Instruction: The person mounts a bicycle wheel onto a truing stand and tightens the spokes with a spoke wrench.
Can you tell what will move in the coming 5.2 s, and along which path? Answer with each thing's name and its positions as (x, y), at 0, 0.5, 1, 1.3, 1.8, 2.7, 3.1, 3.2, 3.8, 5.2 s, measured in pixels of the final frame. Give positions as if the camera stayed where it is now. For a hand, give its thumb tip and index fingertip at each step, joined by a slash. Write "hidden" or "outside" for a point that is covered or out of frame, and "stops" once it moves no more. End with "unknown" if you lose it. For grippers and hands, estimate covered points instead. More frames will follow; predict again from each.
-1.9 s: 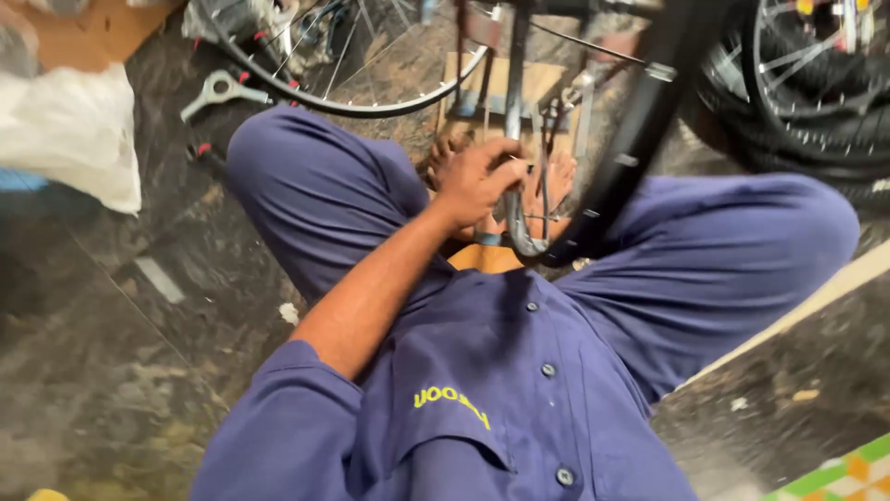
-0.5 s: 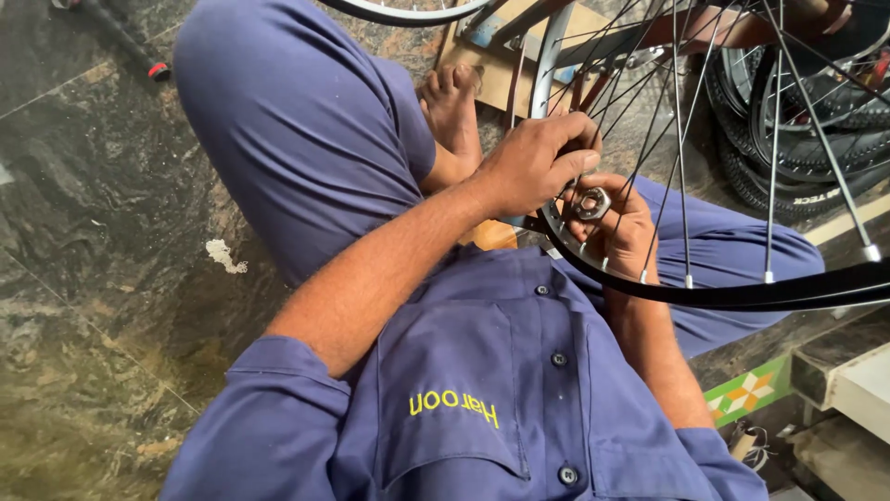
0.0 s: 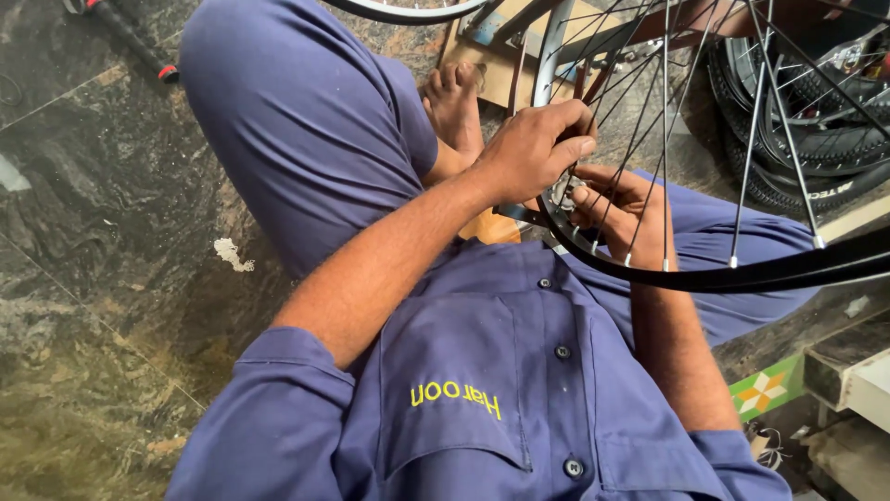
black spoked bicycle wheel: (709, 111) (718, 91) (739, 76) (748, 80) (737, 92) (747, 93) (717, 123) (710, 118) (756, 101) (728, 107)
small round metal spoke wrench: (567, 192) (576, 203) (585, 215) (594, 214) (589, 204) (582, 187) (575, 195) (565, 189) (592, 217) (577, 181)
left hand: (589, 143)/(583, 135) (588, 175)/(571, 150) (608, 194)/(591, 181) (623, 220)/(611, 190) (607, 194)/(595, 162) (592, 204)/(587, 169) (593, 203)/(579, 180) (590, 195)/(574, 165) (598, 241)/(601, 216) (578, 193)/(589, 170)
right hand: (579, 193)/(575, 171) (570, 220)/(589, 199) (574, 236)/(591, 224) (600, 250)/(617, 241) (582, 237)/(603, 228) (619, 261)/(645, 250) (575, 245)/(592, 231) (578, 243)/(593, 229) (594, 264)/(610, 254) (620, 259)/(643, 253)

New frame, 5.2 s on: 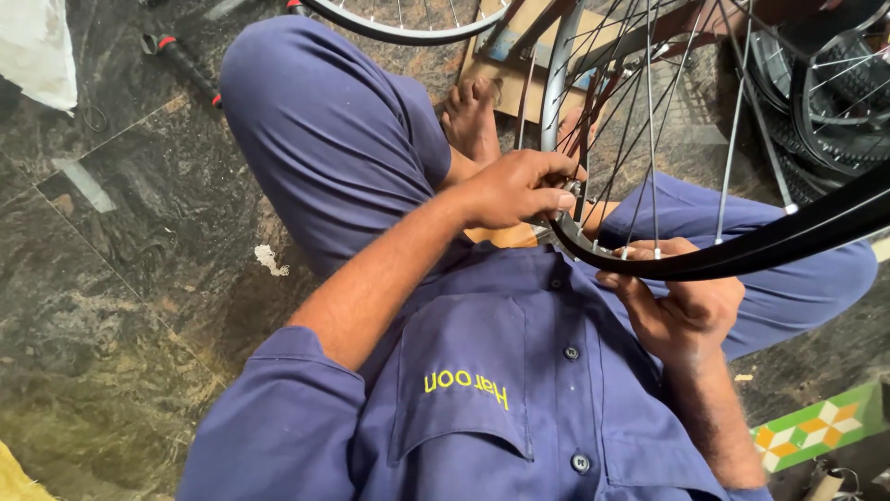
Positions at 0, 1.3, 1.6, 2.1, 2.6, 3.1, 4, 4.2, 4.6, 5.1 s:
black spoked bicycle wheel: (695, 111) (714, 90) (710, 105) (704, 111) (702, 113) (718, 112) (684, 57) (611, 93) (721, 147) (657, 151)
small round metal spoke wrench: (572, 192) (583, 237) (597, 229) (579, 201) (585, 211) (582, 213) (551, 204) hidden hidden hidden
left hand: (572, 203)/(584, 181) (604, 228)/(586, 200) (608, 246)/(616, 234) (579, 219)/(603, 190) (587, 233)/(603, 204) (606, 227)/(590, 214) (554, 226)/(559, 200) (547, 210)/(549, 177) (659, 304)/(642, 272) (540, 259)/(552, 241)
right hand: (607, 261)/(628, 254) (583, 256)/(593, 246) (596, 265)/(606, 259) (615, 255)/(627, 253) (612, 260)/(626, 256) (613, 271)/(615, 259) (578, 228)/(576, 198) (542, 233)/(537, 191) (599, 187)/(586, 166) (634, 188)/(632, 168)

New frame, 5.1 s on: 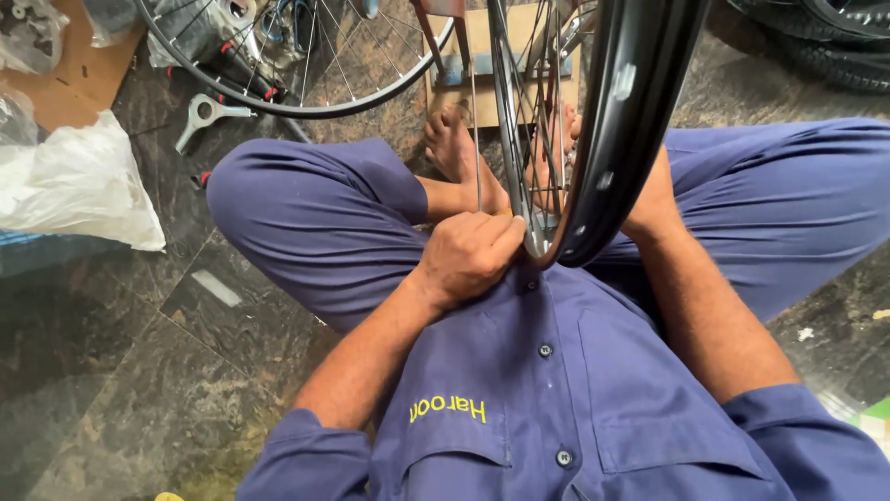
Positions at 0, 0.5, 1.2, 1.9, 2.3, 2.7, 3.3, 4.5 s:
black spoked bicycle wheel: (584, 104) (587, 71) (606, 62) (613, 31) (588, 44) (574, 52) (604, 66) (610, 56)
small round metal spoke wrench: hidden (561, 160) (538, 183) (540, 189) (542, 194) (525, 165) (515, 182) (541, 175)
left hand: (515, 246)/(518, 226) (508, 161)/(495, 142) (533, 144)/(532, 137) (563, 177)/(537, 152) (550, 214)/(556, 191) (537, 176)/(535, 145) (539, 183)/(515, 166) (522, 141)/(523, 128)
right hand: (590, 144)/(583, 125) (565, 175)/(565, 139) (537, 200)/(539, 167) (544, 224)/(556, 213) (554, 239)/(549, 226) (563, 228)/(555, 213) (533, 232)/(529, 212) (546, 187)/(547, 157)

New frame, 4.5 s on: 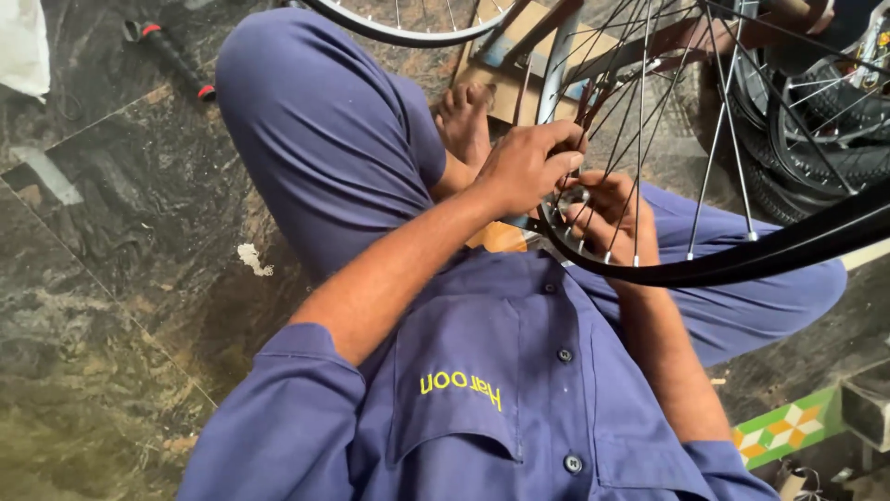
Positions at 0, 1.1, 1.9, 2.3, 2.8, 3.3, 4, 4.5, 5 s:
black spoked bicycle wheel: (695, 118) (773, 55) (623, 67) (594, 134) (605, 140) (565, 96) (695, 147) (679, 142) (691, 144)
small round metal spoke wrench: (574, 196) (584, 231) hidden hidden hidden hidden (580, 209) (581, 202) (584, 202)
left hand: (577, 158)/(578, 145) (578, 225)/(604, 213) (542, 190)/(535, 171) (607, 207)/(610, 200) (530, 266)/(533, 254) (549, 272)/(552, 265) (592, 179)/(580, 143) (585, 170)/(575, 162) (588, 176)/(574, 171)
right hand: (576, 209)/(585, 182) (603, 266)/(612, 241) (543, 167)/(519, 162) (544, 167)/(544, 157) (609, 206)/(606, 194) (595, 196)/(587, 189) (586, 216)/(583, 193) stops

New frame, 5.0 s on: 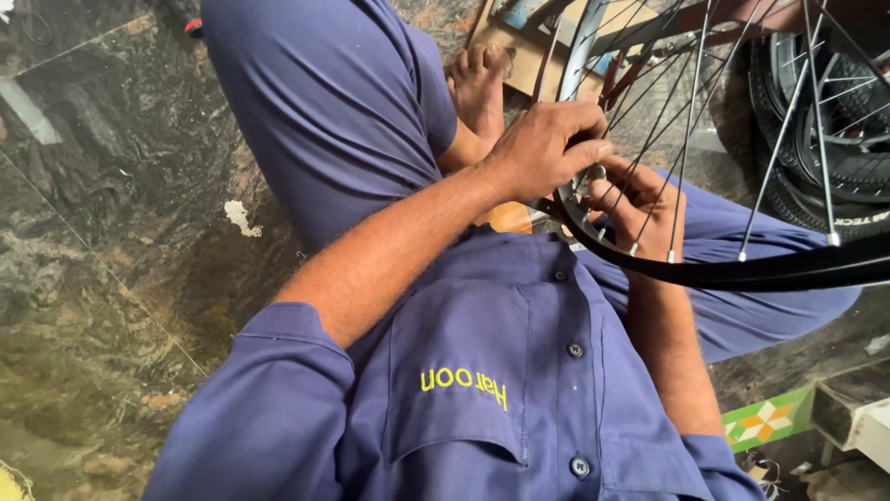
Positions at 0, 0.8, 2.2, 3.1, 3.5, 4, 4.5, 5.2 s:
black spoked bicycle wheel: (723, 118) (727, 99) (746, 91) (767, 59) (746, 89) (743, 91) (737, 80) (737, 89)
small round metal spoke wrench: (595, 175) (588, 176) (598, 189) (612, 203) (585, 204) (573, 172) (570, 163) (564, 149)
left hand: (606, 145)/(590, 140) (597, 178)/(582, 147) (588, 201)/(622, 182) (619, 225)/(637, 205) (602, 118)/(592, 93) (599, 131)/(595, 121) (596, 179)/(577, 149) (577, 167)/(571, 143)
right hand: (595, 187)/(597, 160) (581, 198)/(608, 185) (636, 251)/(646, 245) (659, 254)/(649, 246) (596, 218)/(594, 184) (571, 185)/(578, 154) (563, 218)/(581, 201) (592, 237)/(602, 225)

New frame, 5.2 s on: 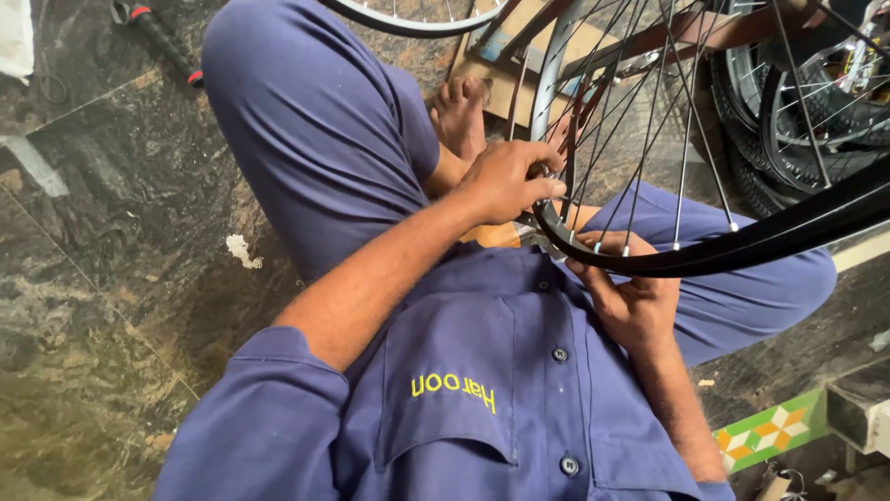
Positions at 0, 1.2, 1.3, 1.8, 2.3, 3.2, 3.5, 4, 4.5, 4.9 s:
black spoked bicycle wheel: (695, 111) (678, 115) (667, 107) (688, 131) (695, 134) (733, 132) (744, 142) (535, 47) (534, 32) (530, 34)
small round metal spoke wrench: (548, 174) (544, 190) (544, 193) (568, 206) (567, 200) hidden hidden (591, 195) (572, 210) (564, 209)
left hand: (561, 189)/(554, 168) (576, 196)/(546, 173) (565, 202)/(538, 179) (571, 142)/(562, 120) (565, 170)/(570, 154) (589, 163)/(584, 152) (668, 308)/(666, 267) (513, 244)/(515, 238) (523, 251)/(538, 241) (522, 249)/(534, 240)
right hand: (578, 254)/(586, 242) (557, 251)/(563, 233) (569, 251)/(578, 230) (567, 216)/(584, 204) (576, 204)/(581, 184) (569, 192)/(565, 177) (593, 188)/(598, 177) (585, 207)/(583, 194) (555, 212)/(548, 217) (551, 204)/(540, 226)

